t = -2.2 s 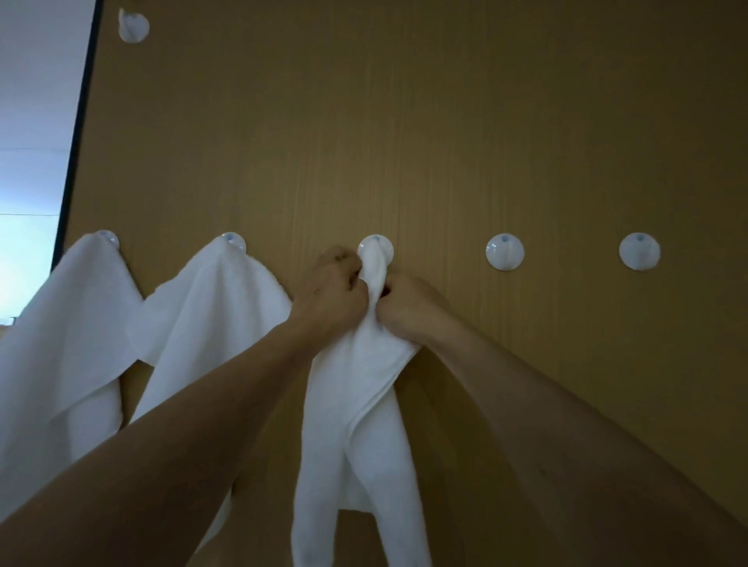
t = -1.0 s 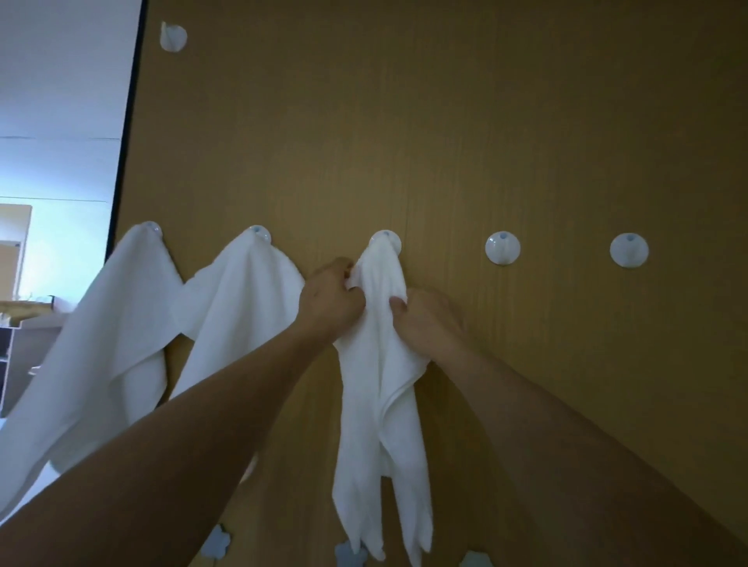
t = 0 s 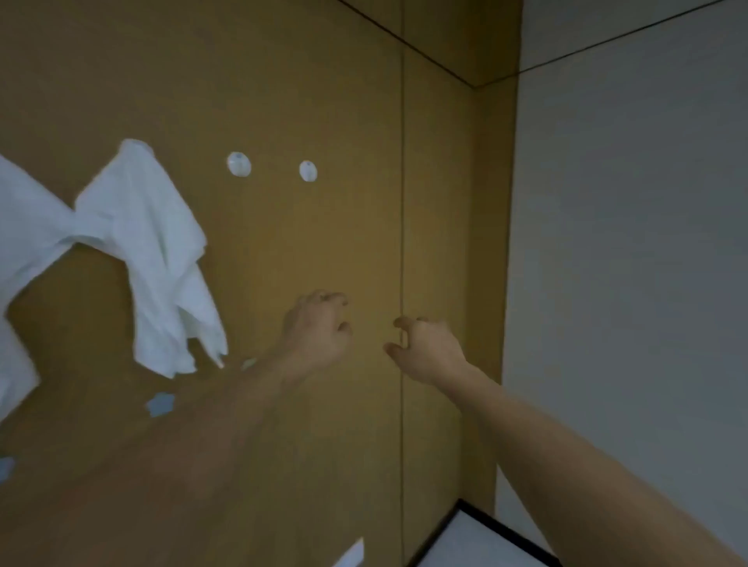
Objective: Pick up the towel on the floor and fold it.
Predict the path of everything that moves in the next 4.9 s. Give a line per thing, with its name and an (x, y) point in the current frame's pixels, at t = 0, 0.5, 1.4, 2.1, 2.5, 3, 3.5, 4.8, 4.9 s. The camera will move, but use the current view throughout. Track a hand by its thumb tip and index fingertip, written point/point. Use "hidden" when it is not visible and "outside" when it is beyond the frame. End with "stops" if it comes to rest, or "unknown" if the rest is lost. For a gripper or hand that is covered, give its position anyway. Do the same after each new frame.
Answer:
left hand: (347, 321)/(346, 297) outside unknown
right hand: (384, 343)/(396, 321) outside unknown

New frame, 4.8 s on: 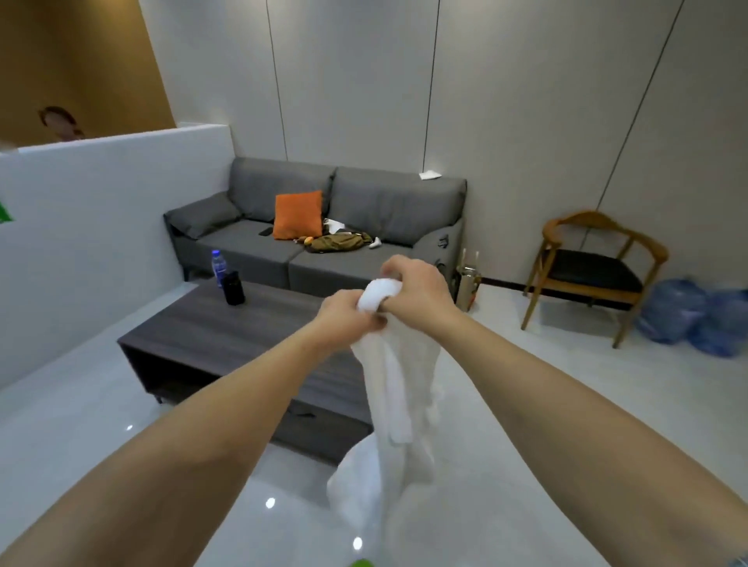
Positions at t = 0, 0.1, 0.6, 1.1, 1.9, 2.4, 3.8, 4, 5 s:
white hand towel: (394, 403) (405, 367) (389, 227) (325, 190) (223, 223) (204, 194) (346, 328) (335, 331) (315, 367)
left hand: (386, 323)/(386, 310) (389, 275)/(391, 270) (380, 176)/(381, 171) (296, 145)/(283, 136) (144, 155)/(138, 156) (128, 147)/(124, 152) (316, 335)/(318, 338) (296, 335)/(297, 338) (331, 387)/(334, 396)
right hand: (375, 304)/(380, 277) (389, 276)/(410, 250) (376, 171)/(383, 174) (321, 167)/(330, 166) (224, 149)/(227, 154) (218, 141)/(216, 145) (371, 291)/(371, 291) (352, 291)/(351, 292) (363, 342)/(369, 343)

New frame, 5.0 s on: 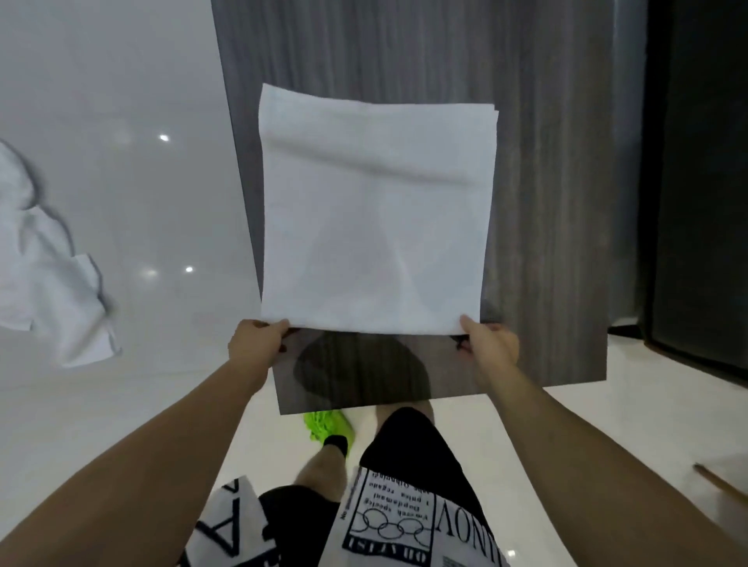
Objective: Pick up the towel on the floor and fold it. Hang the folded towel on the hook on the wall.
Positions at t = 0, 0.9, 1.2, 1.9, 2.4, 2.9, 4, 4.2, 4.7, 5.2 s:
white hand towel: (376, 216) (317, 197) hidden hidden hidden hidden hidden hidden hidden hidden
left hand: (293, 322)/(283, 334) (236, 236)/(219, 227) unknown
right hand: (458, 318)/(464, 331) (348, 225)/(379, 203) unknown

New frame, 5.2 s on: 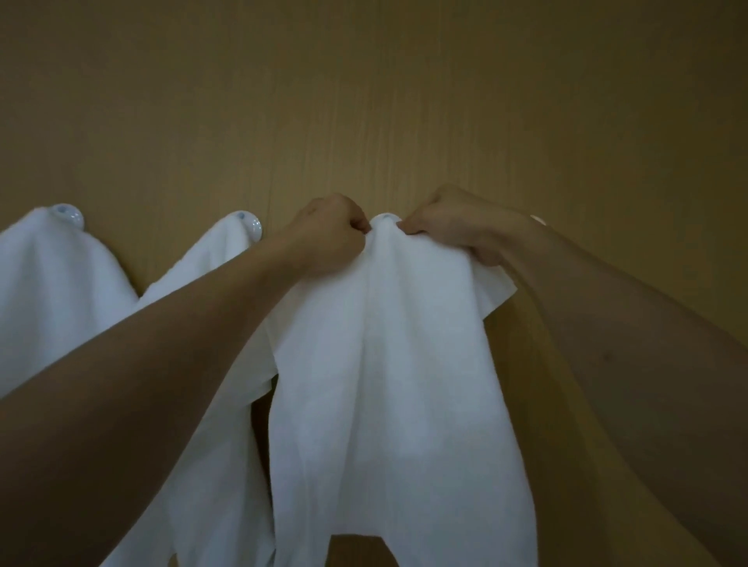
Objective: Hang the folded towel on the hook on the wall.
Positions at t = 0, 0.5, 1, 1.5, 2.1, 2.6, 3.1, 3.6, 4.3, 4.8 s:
white hand towel: (397, 386) (382, 430) (396, 445) (359, 412) hidden hidden hidden hidden hidden hidden
left hand: (346, 229)/(360, 239) (383, 260)/(370, 294) (362, 337)/(355, 314) (456, 499)/(448, 418) unknown
right hand: (400, 229)/(413, 244) (406, 259)/(414, 282) (441, 356)/(439, 327) outside/(610, 454) unknown

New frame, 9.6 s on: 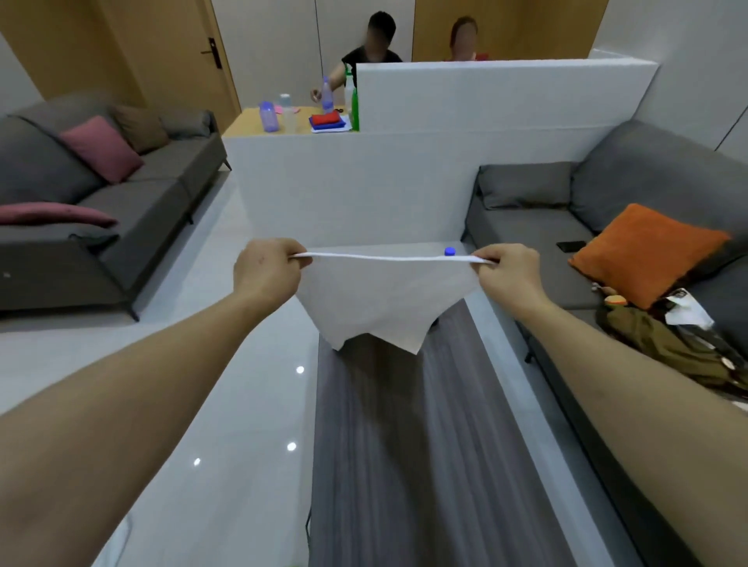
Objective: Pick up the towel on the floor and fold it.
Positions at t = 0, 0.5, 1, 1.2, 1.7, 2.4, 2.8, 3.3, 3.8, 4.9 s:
white hand towel: (383, 298) (394, 550) outside outside (405, 527) (400, 516) (399, 533) outside (144, 469) hidden
left hand: (301, 252)/(305, 255) (296, 522)/(303, 526) outside outside (337, 452)/(332, 445) outside outside (221, 492)/(220, 495) outside unknown
right hand: (481, 261)/(472, 263) (531, 535)/(513, 526) outside outside (473, 457)/(477, 450) outside outside (500, 485)/(505, 482) (284, 296)/(275, 286) unknown

